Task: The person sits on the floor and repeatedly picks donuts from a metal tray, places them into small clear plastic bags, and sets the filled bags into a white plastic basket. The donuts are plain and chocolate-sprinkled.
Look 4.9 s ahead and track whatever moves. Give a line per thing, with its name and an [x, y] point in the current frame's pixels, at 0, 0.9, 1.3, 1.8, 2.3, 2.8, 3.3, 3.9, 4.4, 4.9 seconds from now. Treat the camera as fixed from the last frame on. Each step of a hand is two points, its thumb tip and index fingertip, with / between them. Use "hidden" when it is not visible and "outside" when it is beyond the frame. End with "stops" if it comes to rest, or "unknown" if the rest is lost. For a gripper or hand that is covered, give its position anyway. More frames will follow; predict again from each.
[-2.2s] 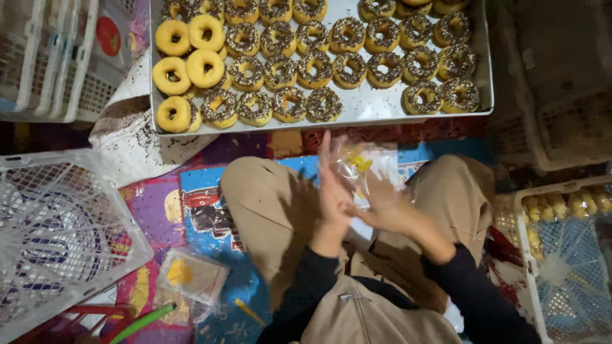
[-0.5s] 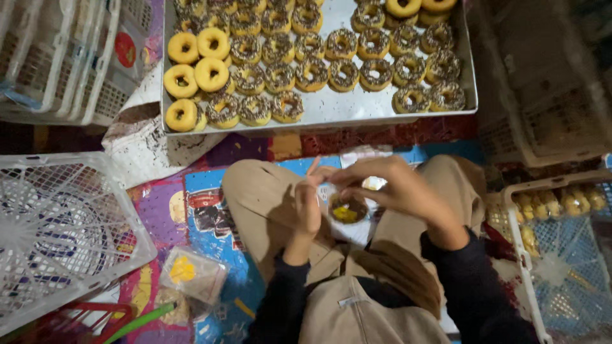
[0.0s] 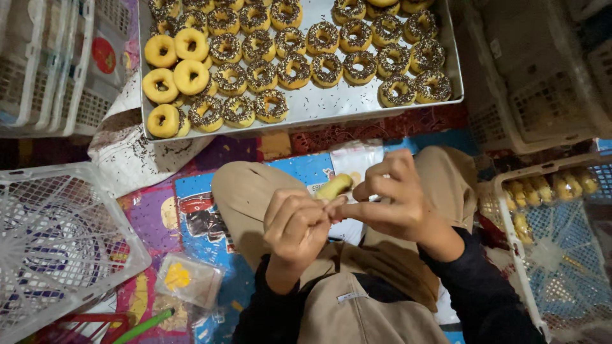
chocolate-sprinkled donut: [334, 187] [280, 199] [313, 157] stops
chocolate-sprinkled donut: [271, 105] [271, 105] [271, 105] [271, 105] [267, 107] [277, 160] [305, 166] [336, 208] [338, 195] [283, 180]
clear plastic bag with yellow logo: [335, 190] [280, 200] [313, 158] stops
clear plastic bag with yellow logo: hidden hidden [356, 178] [380, 153] [230, 170] [270, 159] [300, 166] [335, 205] [338, 197] [282, 176]
left hand: [332, 196]/[322, 210] [265, 197]/[249, 188] [305, 158]/[297, 150] [358, 184]/[343, 157] [207, 176]/[221, 160] [241, 163]/[258, 138] [279, 165]/[286, 148] [340, 198]/[324, 188] [319, 209]/[320, 204] [261, 166]/[258, 173]
right hand: [341, 218]/[340, 207] [300, 205]/[301, 213] [349, 170]/[350, 167] [352, 183]/[352, 166] [285, 116]/[277, 89] [288, 175]/[288, 143] [310, 166]/[317, 158] [356, 196]/[345, 187] [364, 193]/[357, 184] [297, 163]/[298, 167]

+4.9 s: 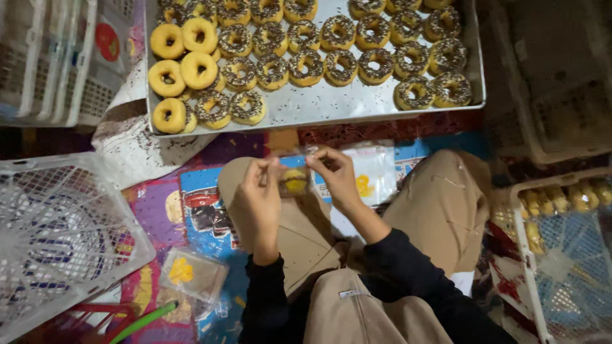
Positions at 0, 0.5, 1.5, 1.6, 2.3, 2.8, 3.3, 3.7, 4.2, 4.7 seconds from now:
chocolate-sprinkled donut: [295, 181] [302, 155] [318, 152] stops
chocolate-sprinkled donut: [340, 67] [340, 67] [340, 67] [340, 67] [339, 63] [306, 161] [341, 218] [355, 202] [325, 243] [287, 198]
clear plastic bag with yellow logo: [294, 177] [301, 157] [318, 154] stops
clear plastic bag with yellow logo: hidden [358, 177] [428, 139] [417, 137] [273, 164] [299, 157] [335, 210] [356, 204] [325, 237] [287, 199]
left hand: [274, 168]/[270, 174] [287, 162]/[285, 166] [363, 160]/[363, 151] [369, 159]/[364, 141] [253, 164]/[260, 153] [283, 160]/[282, 135] [304, 188]/[331, 179] [370, 241]/[371, 231] [306, 188]/[303, 190] [271, 196]/[267, 207]
right hand: [310, 163]/[310, 167] [351, 167]/[354, 159] [416, 152]/[426, 125] [411, 159]/[421, 133] [335, 81]/[356, 41] [321, 179]/[322, 148] [355, 220]/[339, 197] [386, 241]/[385, 228] [368, 216]/[357, 191] [305, 198]/[310, 208]

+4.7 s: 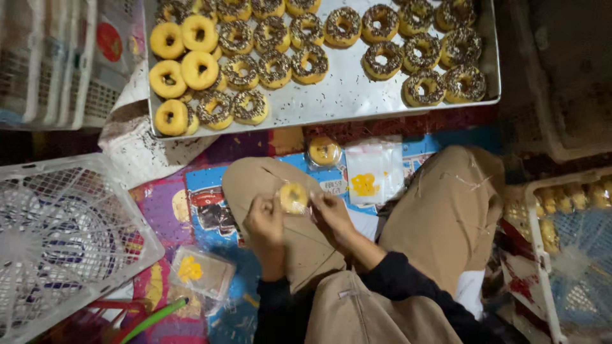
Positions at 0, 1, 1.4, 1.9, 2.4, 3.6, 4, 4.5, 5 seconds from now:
chocolate-sprinkled donut: [323, 150] [585, 219] hidden hidden hidden hidden hidden hidden hidden
chocolate-sprinkled donut: [294, 198] outside hidden hidden hidden hidden hidden hidden hidden
chocolate-sprinkled donut: [382, 60] [382, 60] [382, 60] [382, 60] [382, 60] [323, 177] [318, 184] [343, 206] [344, 212]
clear plastic bag with yellow logo: [323, 152] [585, 219] hidden hidden hidden hidden hidden hidden hidden
clear plastic bag with yellow logo: [294, 199] [599, 213] hidden hidden hidden hidden hidden hidden hidden
clear plastic bag with yellow logo: hidden hidden [405, 176] [383, 185] [359, 185] [316, 172] [310, 181] [342, 213] [348, 219]
left hand: [277, 196]/[274, 207] [445, 206]/[447, 176] [370, 182]/[369, 167] [352, 204]/[338, 182] [361, 182]/[357, 173] [294, 170]/[296, 149] [298, 183]/[307, 134] [316, 198]/[318, 177] [372, 250]/[370, 248]
right hand: [312, 197]/[316, 208] [544, 229]/[592, 224] [569, 235]/outside [408, 190]/[408, 175] [372, 193]/[369, 187] [332, 195]/[336, 155] [338, 202]/[341, 172] [362, 229]/[353, 219] [381, 258]/[377, 245]

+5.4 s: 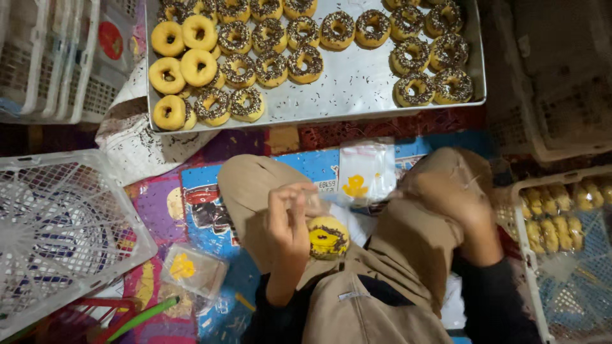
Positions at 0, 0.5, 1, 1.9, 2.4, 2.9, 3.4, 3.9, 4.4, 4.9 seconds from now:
chocolate-sprinkled donut: [326, 238] [272, 203] [318, 148] stops
chocolate-sprinkled donut: [414, 91] [414, 91] [414, 91] [414, 91] [409, 83] [342, 169] [330, 171] [360, 195] [331, 214] [319, 228]
clear plastic bag with yellow logo: [326, 232] [272, 205] [318, 149] stops
clear plastic bag with yellow logo: hidden [360, 175] [360, 176] [347, 160] [299, 155] [308, 152] [322, 172] [358, 205] [327, 218] [316, 226]
left hand: [301, 185]/[304, 187] [252, 200]/[251, 206] [313, 152]/[307, 140] [322, 153]/[328, 147] [274, 149]/[284, 142] [286, 149]/[299, 134] [309, 171]/[300, 148] [358, 226]/[350, 221] [318, 221]/[318, 220] [302, 195]/[301, 195]
right hand: [385, 196]/[377, 168] [294, 195]/[297, 206] [356, 178]/[355, 164] [353, 209]/[348, 167] [396, 96]/[432, 61] [346, 183]/[352, 154] [347, 178]/[349, 169] [383, 219]/[371, 203] [438, 128]/[444, 120] [344, 236]/[321, 207]

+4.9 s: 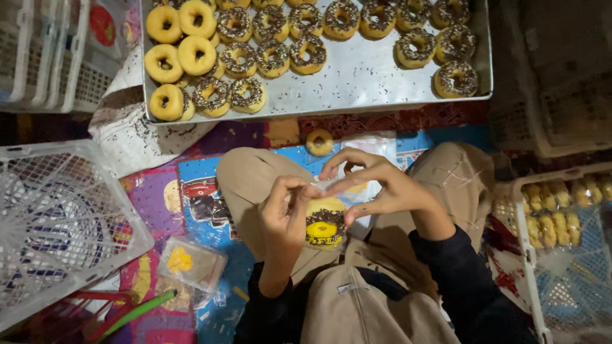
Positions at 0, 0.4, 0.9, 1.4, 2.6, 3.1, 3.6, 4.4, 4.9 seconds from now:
chocolate-sprinkled donut: [325, 221] [324, 229] [265, 162] [313, 139] hidden [318, 138] stops
chocolate-sprinkled donut: [307, 54] [307, 54] [307, 54] [307, 54] [307, 54] [304, 50] [298, 162] [363, 232] [360, 211]
clear plastic bag with yellow logo: [325, 218] [325, 223] [268, 167] [313, 141] hidden [318, 139] stops
clear plastic bag with yellow logo: hidden hidden [358, 168] [357, 171] [347, 139] [248, 161] [292, 160] [362, 226] [357, 210]
left hand: [307, 187]/[306, 186] [311, 181]/[307, 181] [257, 172]/[254, 176] [299, 139]/[293, 146] [311, 163]/[317, 138] [226, 159]/[238, 151] [253, 157]/[267, 133] [342, 222]/[338, 217] [343, 223]/[346, 221]
right hand: [351, 229]/[327, 199] [348, 227]/[331, 209] [295, 165]/[292, 170] [353, 167]/[355, 156] [337, 189]/[338, 148] [309, 69]/[314, 27] [312, 180]/[315, 148] [371, 219]/[358, 204] [402, 177]/[405, 165]

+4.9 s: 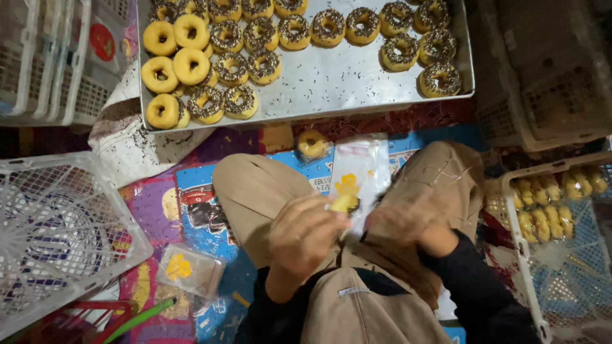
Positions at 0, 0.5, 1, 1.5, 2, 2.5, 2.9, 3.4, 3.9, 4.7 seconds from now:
chocolate-sprinkled donut: [312, 144] [312, 144] [380, 156] [479, 172] outside hidden hidden hidden hidden hidden
chocolate-sprinkled donut: [344, 203] [292, 173] [297, 156] [316, 156] outside hidden hidden hidden hidden hidden
chocolate-sprinkled donut: [264, 67] [264, 67] [264, 67] [264, 67] [264, 67] [264, 67] [264, 67] [264, 67] [264, 67] [273, 100]
clear plastic bag with yellow logo: [312, 146] [312, 146] [380, 157] [479, 173] outside hidden hidden hidden hidden hidden
clear plastic bag with yellow logo: [343, 204] [292, 172] [299, 159] [315, 158] outside hidden hidden hidden hidden hidden
clear plastic bag with yellow logo: hidden hidden hidden hidden hidden [370, 167] [370, 167] [357, 178] [378, 141] [233, 167]
left hand: [330, 215]/[331, 212] [274, 171]/[271, 178] [280, 166]/[278, 172] [303, 146]/[310, 152] [376, 169]/[387, 154] [308, 156]/[319, 150] [323, 180]/[311, 165] [275, 182]/[241, 171] [380, 183]/[383, 168] [212, 168]/[222, 156]
right hand: [386, 171]/[388, 160] [310, 172]/[310, 169] [329, 151]/[331, 161] [312, 156]/[329, 155] [575, 199]/outside [592, 196]/outside [583, 187]/[582, 172] [348, 183]/[353, 171] [363, 175]/[370, 153] [275, 112]/[277, 87]

